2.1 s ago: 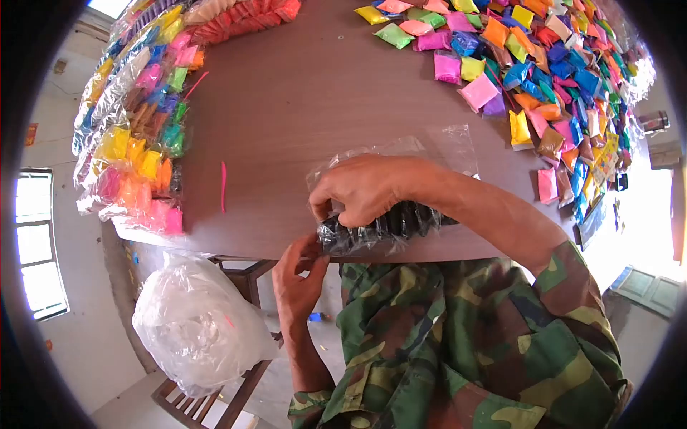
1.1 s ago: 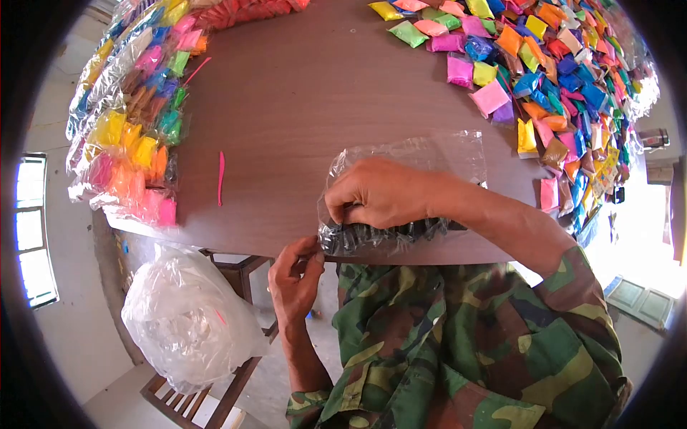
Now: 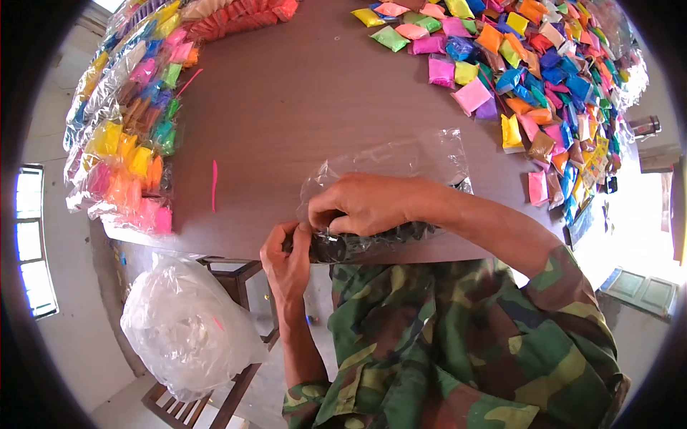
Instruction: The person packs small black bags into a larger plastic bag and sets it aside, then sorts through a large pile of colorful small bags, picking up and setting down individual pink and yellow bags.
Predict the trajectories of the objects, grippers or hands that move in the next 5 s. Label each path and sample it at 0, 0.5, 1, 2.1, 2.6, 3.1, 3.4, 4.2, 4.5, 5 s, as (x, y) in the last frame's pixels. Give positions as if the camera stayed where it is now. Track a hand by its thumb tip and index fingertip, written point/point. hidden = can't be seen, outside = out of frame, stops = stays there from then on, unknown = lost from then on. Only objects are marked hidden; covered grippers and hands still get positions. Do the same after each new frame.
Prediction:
clear bag of black packets: (384, 234) (369, 239) (383, 230) (401, 221) (404, 218) (411, 219) (409, 218) (402, 227) (403, 223) (425, 218)
left hand: (302, 222)/(303, 226) (305, 222)/(305, 224) (304, 222)/(305, 225) (354, 225)/(341, 207) (361, 217)/(360, 216) (361, 216)/(356, 215) (362, 216)/(357, 215) (355, 216)/(353, 215) stops
right hand: (333, 232)/(323, 226) (373, 261)/(354, 228) (393, 248)/(378, 221) (386, 225)/(382, 217) (393, 224)/(399, 205) (424, 228)/(422, 203) (421, 220)/(420, 206) (396, 218)/(400, 213) (403, 213)/(403, 203) (465, 202)/(457, 187)

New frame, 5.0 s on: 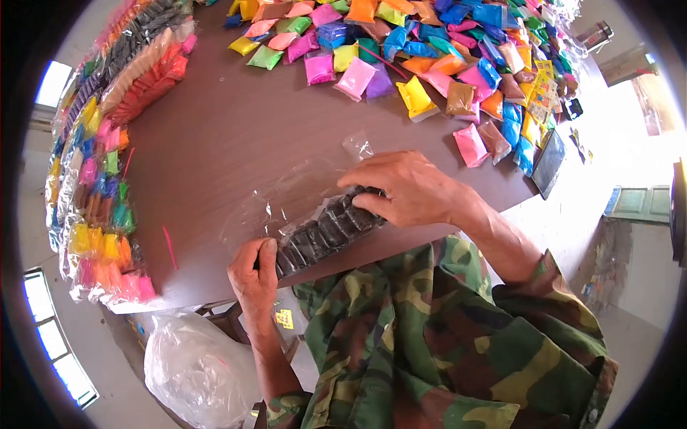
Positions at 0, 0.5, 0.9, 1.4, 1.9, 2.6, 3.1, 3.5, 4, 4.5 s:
clear bag of black packets: (331, 227) (333, 227) (334, 227) (327, 233) (322, 235) (330, 222) (328, 224) (321, 227) (316, 227) (308, 240)
left hand: (271, 242)/(269, 243) (270, 242)/(268, 243) (269, 241)/(268, 242) (271, 241)/(268, 243) (269, 240)/(268, 241) (271, 238)/(269, 240) (264, 231)/(260, 235) (240, 236)/(231, 234) (243, 217)/(240, 207) (259, 272)/(260, 264)
right hand: (361, 200)/(349, 186) (365, 202)/(353, 185) (372, 206)/(355, 189) (330, 230)/(320, 216) (309, 222)/(317, 216) (313, 263)/(292, 239) (318, 266)/(290, 229) (317, 264)/(289, 231) stops

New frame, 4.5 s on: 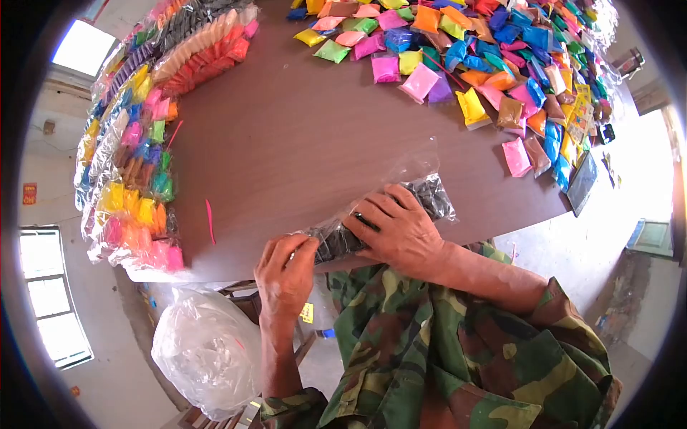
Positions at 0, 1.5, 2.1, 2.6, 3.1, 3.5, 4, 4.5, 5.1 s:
clear bag of black packets: (365, 225) (366, 227) (379, 225) (383, 230) (384, 231) (383, 229) (377, 230) (373, 235) (364, 236)
left hand: (309, 251)/(314, 242) (325, 270)/(334, 254) (326, 270)/(331, 250) (320, 269)/(335, 245) (317, 269)/(330, 248) (346, 276)/(339, 250) (372, 271)/(357, 241) (329, 274)/(308, 252) (294, 268)/(288, 257)
right hand: (367, 252)/(349, 219) (401, 233)/(392, 207) (433, 190)/(431, 183) (443, 232)/(443, 221) (441, 241)/(435, 221) (445, 232)/(434, 220) (445, 228)/(436, 218) (441, 241)/(434, 217) (436, 190)/(432, 188)

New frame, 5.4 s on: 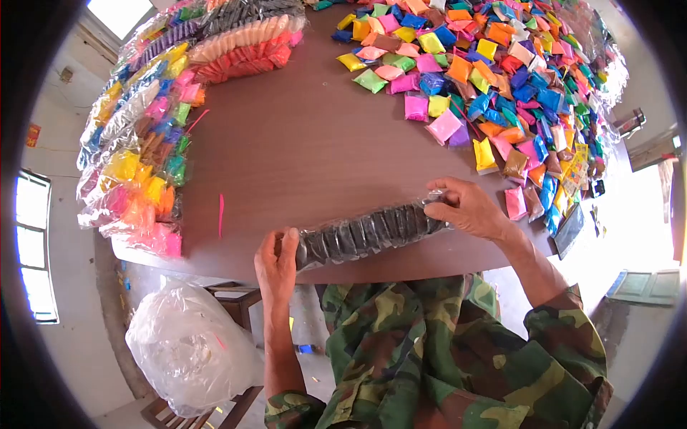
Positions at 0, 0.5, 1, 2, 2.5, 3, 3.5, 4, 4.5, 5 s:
clear bag of black packets: (367, 233) (352, 218) (350, 210) (237, 13) (240, 27) (241, 26) stops
left hand: (292, 231)/(292, 234) (294, 237)/(281, 219) (285, 234)/(282, 217) (177, 37)/(173, 38) (191, 50)/(188, 47) (191, 50)/(187, 45) (207, 56)/(197, 45) (253, 127)/(244, 114) (305, 169)/(296, 160) (304, 167)/(296, 158)
right hand: (429, 209)/(429, 192) (422, 192)/(426, 171) (423, 186)/(419, 174) outside (278, 6)/(284, 4) (282, 9)/(286, 10) (290, 8)/(293, 12) (365, 148)/(363, 135) (397, 221)/(394, 205) (400, 223)/(398, 207)

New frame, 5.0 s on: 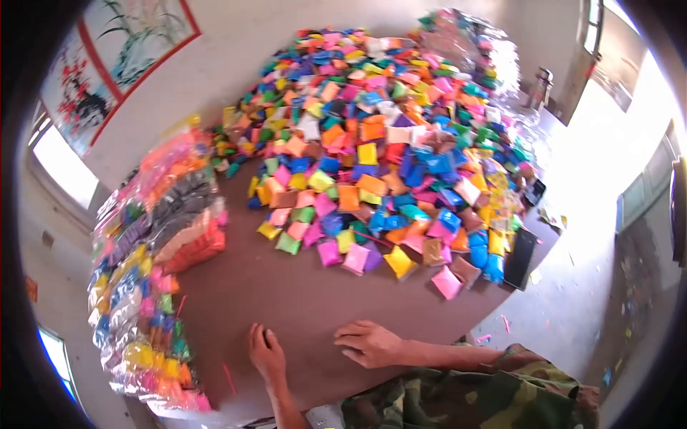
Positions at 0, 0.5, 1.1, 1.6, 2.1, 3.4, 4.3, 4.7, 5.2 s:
light pink packet: (280, 217) (280, 217) (280, 217) (280, 217) (280, 217) (284, 212) (302, 232) (273, 273) (264, 319)
light pink packet: (298, 231) (298, 231) (298, 231) (298, 231) (298, 231) (298, 231) (310, 232) (282, 272) (282, 321)
left hand: (268, 332)/(261, 326) (267, 333)/(260, 326) (265, 332)/(259, 326) (264, 331)/(258, 326) (266, 332)/(259, 326) (292, 217)/(274, 208) (310, 237)/(303, 217) (269, 268)/(272, 262) (271, 237)/(265, 240)
right hand: (348, 351)/(340, 342) (349, 356)/(343, 348) (345, 349)/(346, 348) (341, 350)/(350, 347) (341, 349)/(351, 345) (425, 332)/(423, 327) stops

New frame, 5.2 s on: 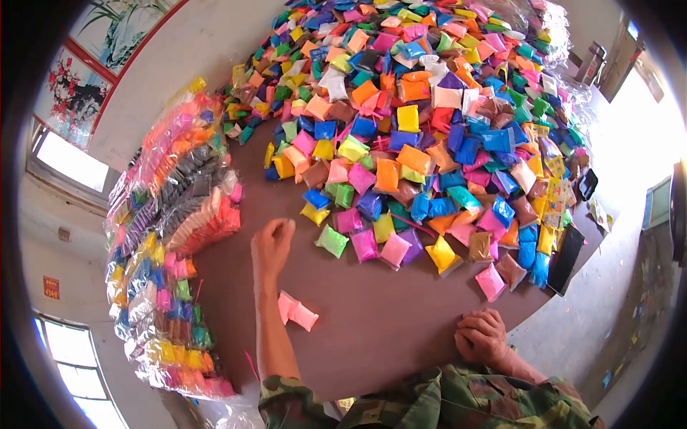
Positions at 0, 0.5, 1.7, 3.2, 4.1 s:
pale yellow-peach packet: (294, 157) (297, 160) (261, 257) (279, 304) (371, 162)
salmon pink packet: (338, 172) (338, 172) (284, 255) (266, 300) (300, 297)
left hand: (292, 223)/(285, 223) (302, 174)/(301, 183) (283, 253)/(273, 242) (271, 295)/(275, 284) (382, 189)/(354, 167)

